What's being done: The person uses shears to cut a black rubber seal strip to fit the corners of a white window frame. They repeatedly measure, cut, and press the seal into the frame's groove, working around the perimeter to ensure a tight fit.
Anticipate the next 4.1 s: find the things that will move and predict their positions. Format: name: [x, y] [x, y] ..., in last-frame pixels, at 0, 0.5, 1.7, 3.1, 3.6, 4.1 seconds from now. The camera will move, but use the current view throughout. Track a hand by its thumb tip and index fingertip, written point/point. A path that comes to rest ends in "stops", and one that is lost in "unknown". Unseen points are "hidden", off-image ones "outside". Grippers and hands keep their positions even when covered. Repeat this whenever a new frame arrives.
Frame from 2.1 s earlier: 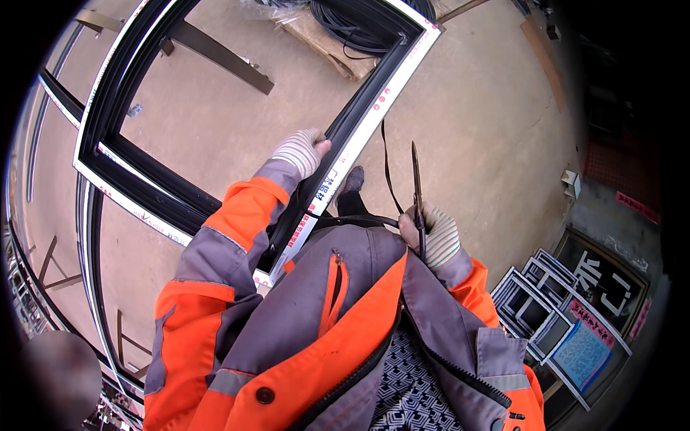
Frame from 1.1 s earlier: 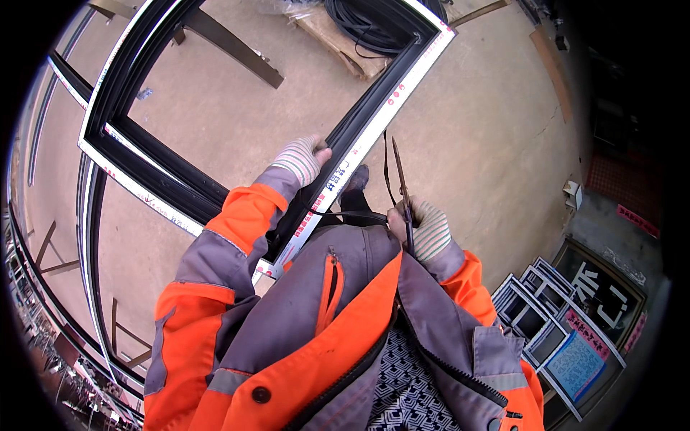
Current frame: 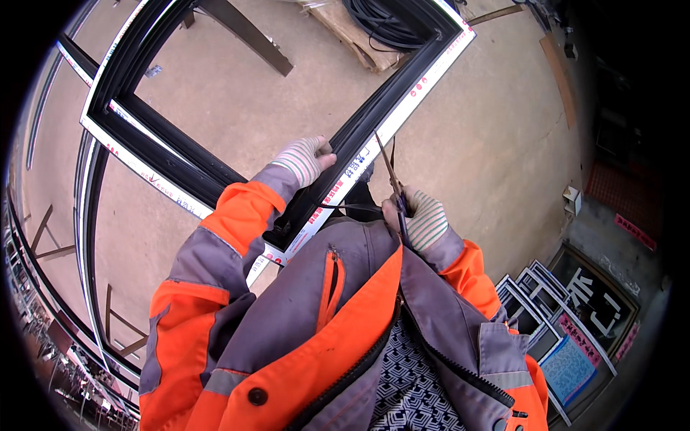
small white window frame: [270, 101] [267, 104] [265, 95] [251, 90] stops
dark-handled shears: [397, 190] [387, 194] [356, 230] [351, 259] [348, 260] [346, 255]
black rubber seal strip: [358, 207] [351, 209] [328, 222] [315, 257] stops
left hand: [331, 160]/[325, 155] [324, 169]/[318, 165] [304, 178]/[298, 172] [308, 189]/[299, 185] [303, 195]/[293, 190] [298, 205]/[288, 196]
right hand: [384, 207]/[396, 212] [379, 209]/[389, 216] [358, 250]/[365, 242] [339, 271]/[350, 276] [337, 275]/[345, 273] [337, 269]/[350, 277]

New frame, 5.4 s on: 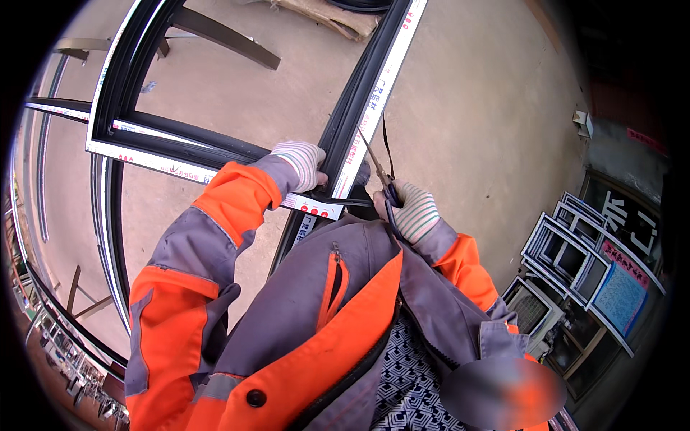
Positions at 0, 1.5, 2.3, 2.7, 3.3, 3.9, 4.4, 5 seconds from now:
small white window frame: [250, 71] [244, 42] [258, 7] [257, 5] [270, 15] [283, 7] [288, 2] outside
dark-handled shears: [384, 181] [385, 61] [429, 42] [421, 8] outside outside outside outside
black rubber seal strip: [347, 201] [362, 117] [417, 75] [412, 40] [419, 16] [452, 1] [451, 4] outside
left hand: [323, 179]/[312, 166] [258, 177]/[247, 153] [344, 92]/[320, 79] [354, 67]/[326, 56] [394, 46]/[364, 46] outside outside outside
right hand: [378, 196]/[389, 202] [381, 81]/[390, 80] [426, 54]/[428, 53] [417, 16]/[421, 16] outside outside/[469, 2] [480, 0]/[483, 10] outside/[479, 7]

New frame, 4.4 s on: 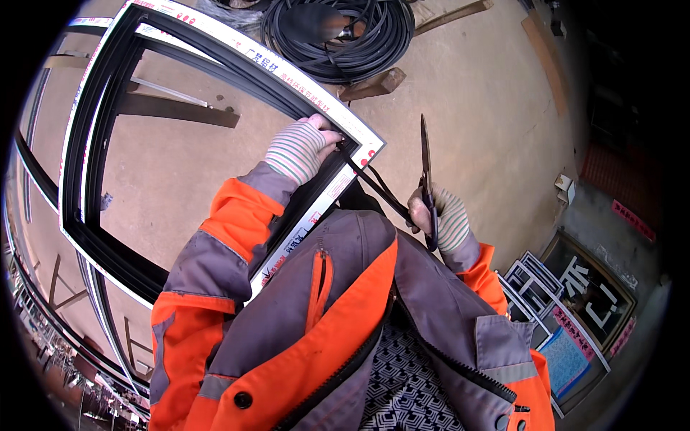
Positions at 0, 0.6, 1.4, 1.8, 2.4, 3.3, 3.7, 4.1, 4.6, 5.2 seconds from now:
small white window frame: [205, 151] [208, 147] [203, 145] [200, 146] [189, 154] stops
dark-handled shears: [427, 183] [418, 187] [401, 170] [398, 156] [438, 66] [350, 153] [338, 140] [330, 138] [334, 140] [337, 144]
black rubber seal strip: [377, 187] [373, 182] [361, 176] [362, 172] [367, 93] [296, 82] [298, 80] stops
left hand: [330, 148]/[338, 138] [332, 148]/[341, 139] [331, 149]/[340, 139] [335, 146]/[339, 139] [318, 129]/[316, 120] [293, 105]/[294, 101] [297, 104]/[294, 99] [295, 100]/[290, 90] stops
right hand: [410, 204]/[414, 208] [399, 211]/[406, 212] [377, 195]/[382, 201] [372, 180]/[377, 188] [403, 91]/[411, 97] [343, 170]/[356, 179] [330, 154]/[343, 171] [318, 144]/[337, 169] [323, 149]/[344, 173] [320, 155]/[335, 171]

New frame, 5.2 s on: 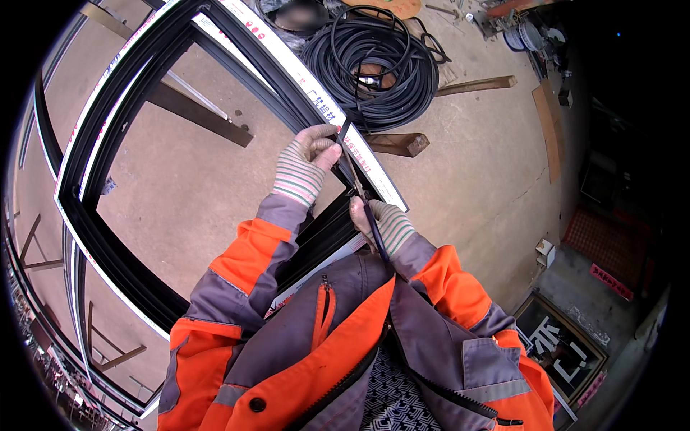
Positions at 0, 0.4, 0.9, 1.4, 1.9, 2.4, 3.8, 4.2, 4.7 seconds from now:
small white window frame: [216, 170] [216, 170] [216, 170] [216, 170] [216, 170] [216, 170] [224, 173] [226, 175] [230, 179]
dark-handled shears: [362, 197] [361, 196] [362, 195] [363, 196] [361, 200] [358, 200] [435, 190] [426, 190] [417, 183]
black rubber seal strip: [345, 128] [347, 130] [349, 130] [351, 131] [350, 126] [344, 124] [400, 196] [393, 194] [384, 196]
left hand: [337, 149]/[332, 130] [341, 151]/[334, 125] [341, 152]/[334, 122] [343, 151]/[336, 122] [341, 130]/[336, 118] [341, 127]/[338, 115] [327, 153]/[325, 158] [326, 151]/[323, 159] [328, 150]/[328, 163]
right hand: [348, 205]/[354, 221] [348, 206]/[355, 221] [347, 202]/[354, 221] [350, 201]/[357, 220] [347, 204]/[357, 227] [343, 211]/[355, 218] [413, 201]/[414, 204] [407, 199]/[407, 202] [398, 199]/[403, 202]

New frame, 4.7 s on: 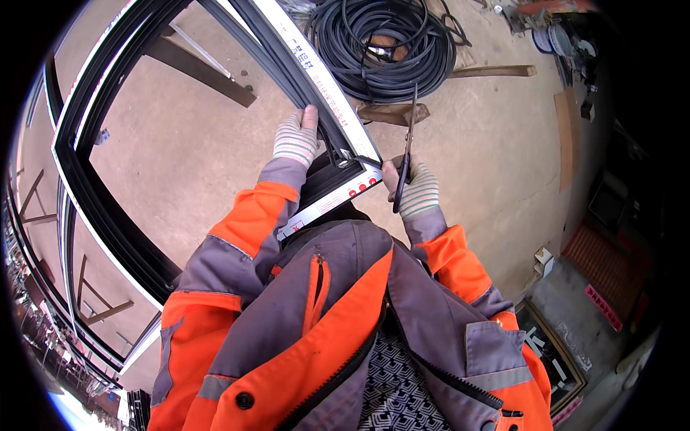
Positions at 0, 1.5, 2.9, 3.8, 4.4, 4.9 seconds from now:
small white window frame: [210, 129] [206, 133] [208, 134] [206, 131] [190, 115] [181, 104]
dark-handled shears: [408, 153] [403, 145] [401, 144] [397, 135] [413, 159] [418, 162]
black rubber seal strip: [370, 162] [368, 158] [367, 157] [364, 152] [381, 172] [387, 180]
left hand: [315, 108]/[316, 122] [331, 136]/[326, 145] [342, 160]/[334, 153] [335, 152]/[328, 151] [316, 111]/[307, 117] [251, 11]/[243, 29]
right hand: [384, 167]/[391, 171] [381, 161]/[388, 166] [380, 160]/[387, 164] [378, 154]/[385, 159] [395, 170]/[398, 177] [399, 177]/[402, 184]

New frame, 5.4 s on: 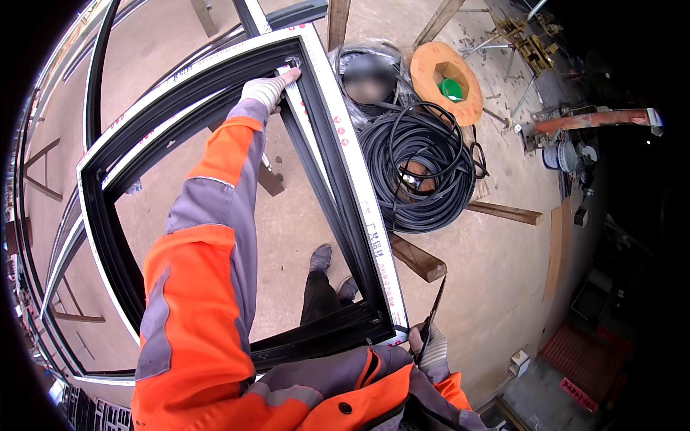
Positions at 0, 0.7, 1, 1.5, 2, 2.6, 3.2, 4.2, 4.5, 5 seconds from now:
small white window frame: [235, 203] [237, 208] [247, 233] [250, 255] [247, 257] [227, 280] [212, 264] [213, 267] [212, 249] [234, 264]
dark-handled shears: [430, 318] [429, 314] [427, 311] [437, 308] [449, 314] [452, 319] [450, 319] [461, 333] [462, 336] [465, 348]
black rubber seal strip: [402, 329] [400, 323] [399, 316] [409, 314] [416, 325] [416, 328] [416, 331] [422, 342] [425, 348] [433, 352]
left hand: [303, 72]/[285, 88] [320, 123]/[304, 146] [350, 244]/[327, 248] [272, 366]/[256, 348] [276, 363]/[251, 351] [308, 322]/[276, 325] [284, 358]/[261, 353] [329, 335]/[305, 320] [280, 362]/[261, 338] [313, 358]/[286, 345]
right hand: [412, 330]/[413, 333] [411, 323]/[411, 327] [410, 317]/[410, 321] [422, 315]/[419, 320] [434, 320]/[432, 321] [440, 321]/[435, 325] [436, 324]/[432, 326] [443, 338]/[437, 340] [443, 341]/[437, 344] [446, 357]/[440, 355]

